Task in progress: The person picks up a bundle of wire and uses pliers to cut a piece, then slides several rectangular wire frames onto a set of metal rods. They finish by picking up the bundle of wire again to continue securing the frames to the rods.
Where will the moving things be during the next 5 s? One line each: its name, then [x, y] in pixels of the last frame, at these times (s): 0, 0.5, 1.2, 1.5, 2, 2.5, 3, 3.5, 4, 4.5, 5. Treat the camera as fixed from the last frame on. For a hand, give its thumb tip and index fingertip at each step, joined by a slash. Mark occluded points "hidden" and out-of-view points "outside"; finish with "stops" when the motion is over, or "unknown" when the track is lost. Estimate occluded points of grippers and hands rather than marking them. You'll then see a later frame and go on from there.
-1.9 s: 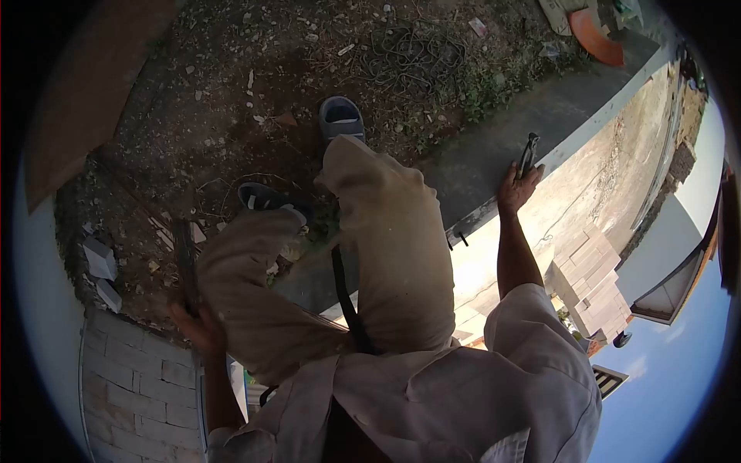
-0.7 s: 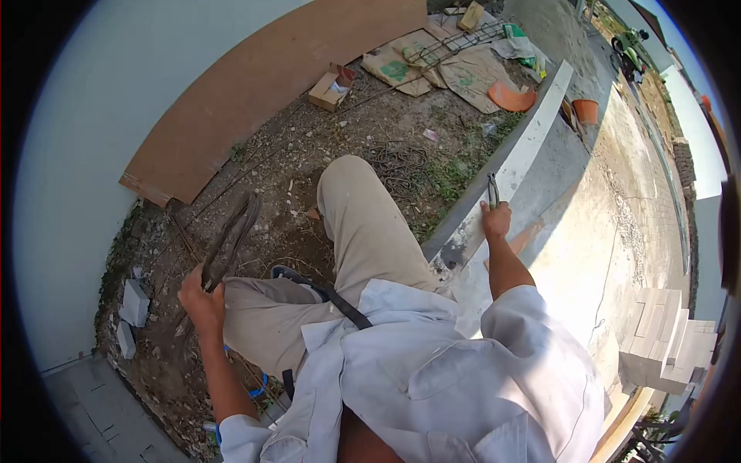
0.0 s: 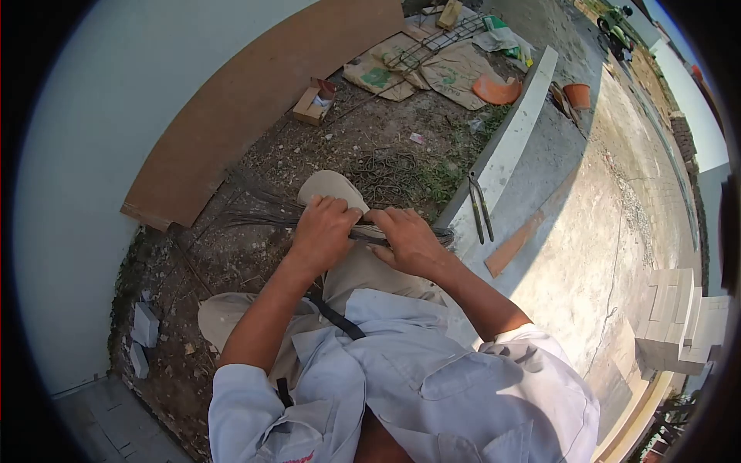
bundle of dark tie wire: [347, 230] [500, 165] [464, 187] stops
left hand: [348, 240]/[356, 214] [295, 231]/[288, 193] unknown
right hand: [375, 249]/[369, 216] [497, 184]/[506, 169] unknown

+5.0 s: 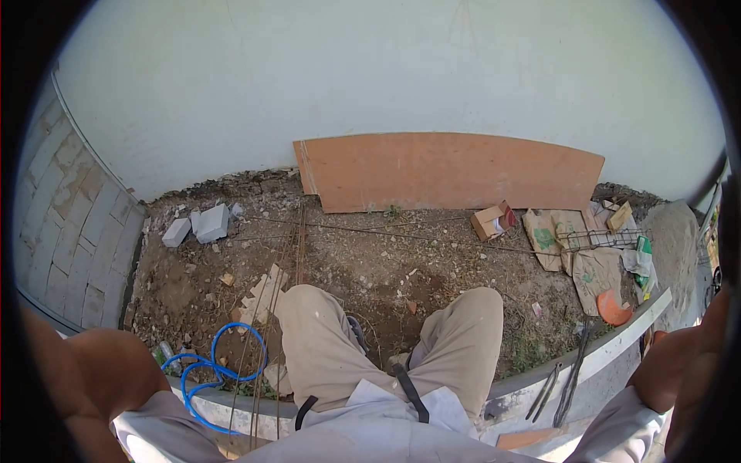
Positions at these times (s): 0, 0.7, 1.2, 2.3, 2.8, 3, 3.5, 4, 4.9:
set of thin rusty metal rods: [263, 333] [263, 333] [263, 333] [263, 333] [236, 366] [229, 363] [228, 374] [228, 373] [241, 346]

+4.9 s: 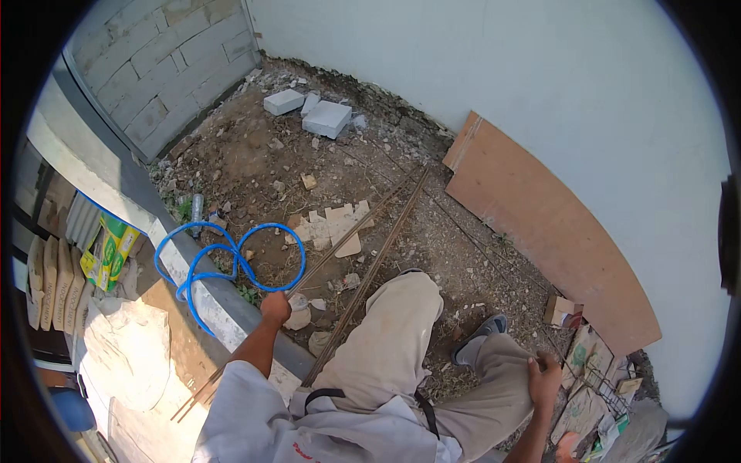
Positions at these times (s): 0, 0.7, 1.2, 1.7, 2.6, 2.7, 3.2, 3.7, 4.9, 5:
set of thin rusty metal rods: [298, 284] [289, 292] [441, 267] [538, 363] [545, 424] [556, 429] [464, 401] [485, 367] [464, 295] [458, 286]
left hand: [289, 303]/[280, 303] [249, 333]/[238, 343] [262, 335]/[250, 346] [306, 361]/[297, 358] [327, 326]/[318, 319] [346, 338]/[337, 326] [386, 355]/[372, 333] [286, 334]/[270, 328] [393, 264]/[386, 269] [388, 261]/[384, 265]
right hand: [533, 362]/[541, 354] [524, 354]/[535, 340] [511, 270]/[497, 259] [540, 324]/[521, 327] [559, 406]/[552, 405] [558, 414]/[552, 411] [581, 416]/[577, 412] [546, 312]/[540, 309] [500, 270]/[496, 258] [502, 272]/[498, 260]

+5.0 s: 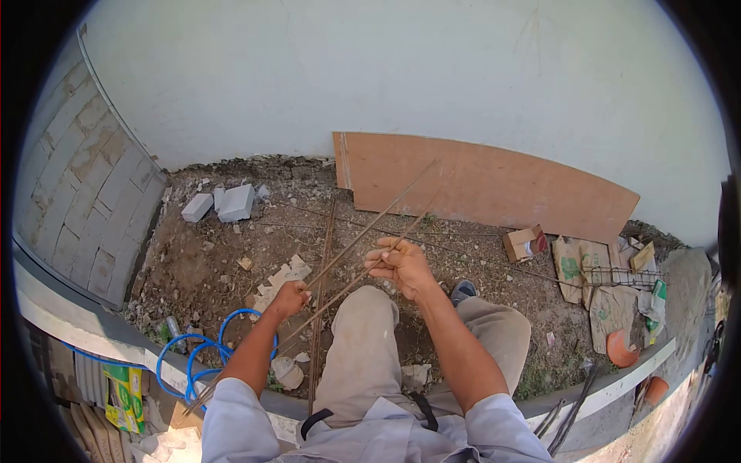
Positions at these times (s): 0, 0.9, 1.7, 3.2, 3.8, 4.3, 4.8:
metal pliers: [550, 418] [550, 418] [557, 403] [473, 210] [458, 219] stops
set of thin rusty metal rods: [326, 284] [341, 276] [339, 295] [350, 308] [345, 308] stops
left hand: [310, 293]/[309, 297] [321, 316]/[323, 324] [320, 326]/[325, 322] [326, 340]/[330, 332] [323, 337]/[327, 331] [324, 332]/[326, 330] [328, 327]/[328, 327]
right hand: [384, 251]/[379, 243] [557, 364]/[569, 359] [564, 394]/[561, 392] [489, 238]/[486, 212] [466, 256]/[473, 233] [459, 255]/[468, 236] [452, 255]/[468, 235]

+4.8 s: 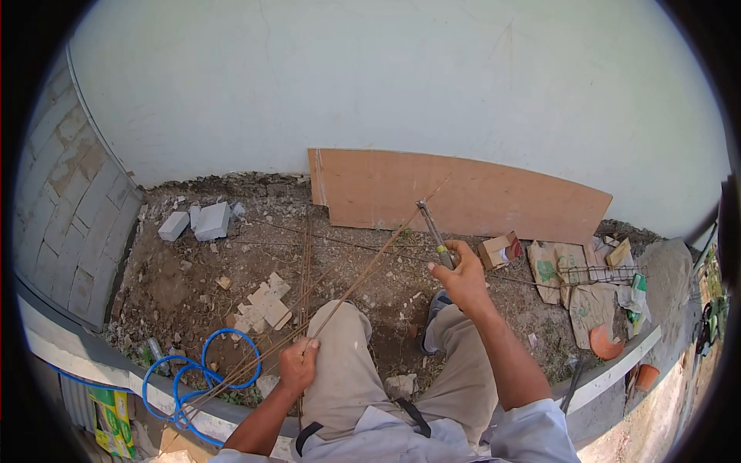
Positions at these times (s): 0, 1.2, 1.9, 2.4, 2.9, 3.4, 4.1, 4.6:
metal pliers: [434, 234] [430, 234] [419, 243] [415, 242] [422, 238] [420, 238] [417, 248] [434, 253]
left hand: [315, 342]/[315, 342] [314, 341]/[314, 345] [320, 332]/[314, 345] stops
right hand: [432, 265]/[446, 246] [445, 267]/[441, 235] [428, 280]/[429, 241] [426, 279]/[425, 242] [438, 276]/[430, 240] [435, 275]/[430, 240] [422, 282]/[427, 248] [451, 276]/[443, 257]

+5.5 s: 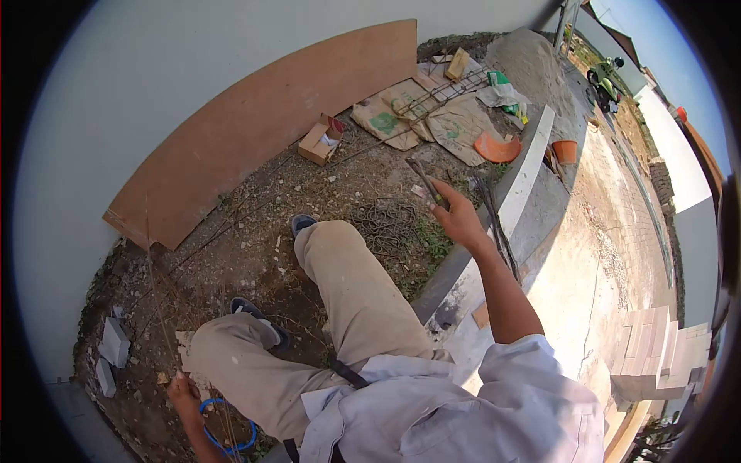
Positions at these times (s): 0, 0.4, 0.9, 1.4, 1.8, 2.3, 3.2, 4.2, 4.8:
metal pliers: [427, 184] [470, 270] [441, 311] [441, 311] [441, 311] [441, 311] [441, 311] [441, 311] [471, 277]
set of thin rusty metal rods: [169, 353] [183, 355] [197, 376] [214, 365] [220, 366] [222, 362] [226, 382] [201, 382] [185, 364]
left hand: [177, 371]/[190, 386] [186, 359]/[196, 372] [191, 349]/[200, 361] [204, 326]/[209, 336] [217, 329]/[219, 329] [237, 327]/[231, 322] [209, 377]/[205, 383] [198, 384]/[208, 393] [183, 383]/[189, 400]
right hand: [434, 208]/[433, 178] [469, 289]/[481, 270] [403, 247]/[410, 217] [326, 272]/[322, 230] [328, 270]/[328, 227] [327, 269]/[328, 225] [328, 268]/[328, 225] [361, 247]/[369, 217] [469, 281]/[481, 267]

